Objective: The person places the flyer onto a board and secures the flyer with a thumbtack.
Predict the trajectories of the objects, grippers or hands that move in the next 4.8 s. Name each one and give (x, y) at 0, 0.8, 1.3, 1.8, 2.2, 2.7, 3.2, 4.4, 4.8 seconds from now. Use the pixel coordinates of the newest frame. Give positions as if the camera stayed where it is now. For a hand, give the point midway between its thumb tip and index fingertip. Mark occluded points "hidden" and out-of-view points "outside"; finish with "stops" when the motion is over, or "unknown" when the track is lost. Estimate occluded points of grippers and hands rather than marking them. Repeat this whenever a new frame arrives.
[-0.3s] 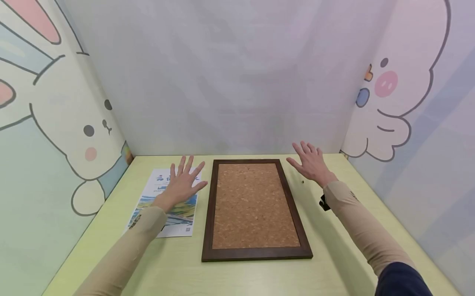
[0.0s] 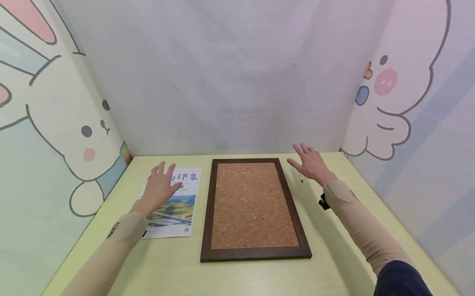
printed landscape flyer: (169, 201) (166, 201) (166, 201) (170, 201) (170, 198) (170, 183) (185, 177) (235, 187) (246, 196)
left hand: (175, 175) (134, 223) (134, 222) (135, 218) (135, 210) (136, 201) (152, 194) (209, 199) (222, 205)
right hand: (293, 153) (302, 167) (302, 178) (303, 181) stops

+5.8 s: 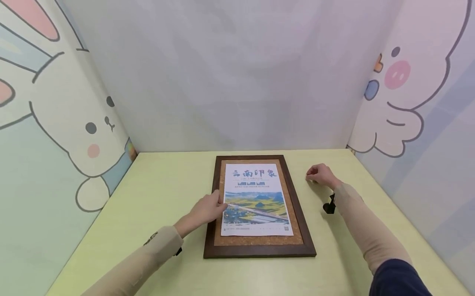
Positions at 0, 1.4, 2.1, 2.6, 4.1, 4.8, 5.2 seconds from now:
right hand: (309, 177) (260, 159) (253, 163) stops

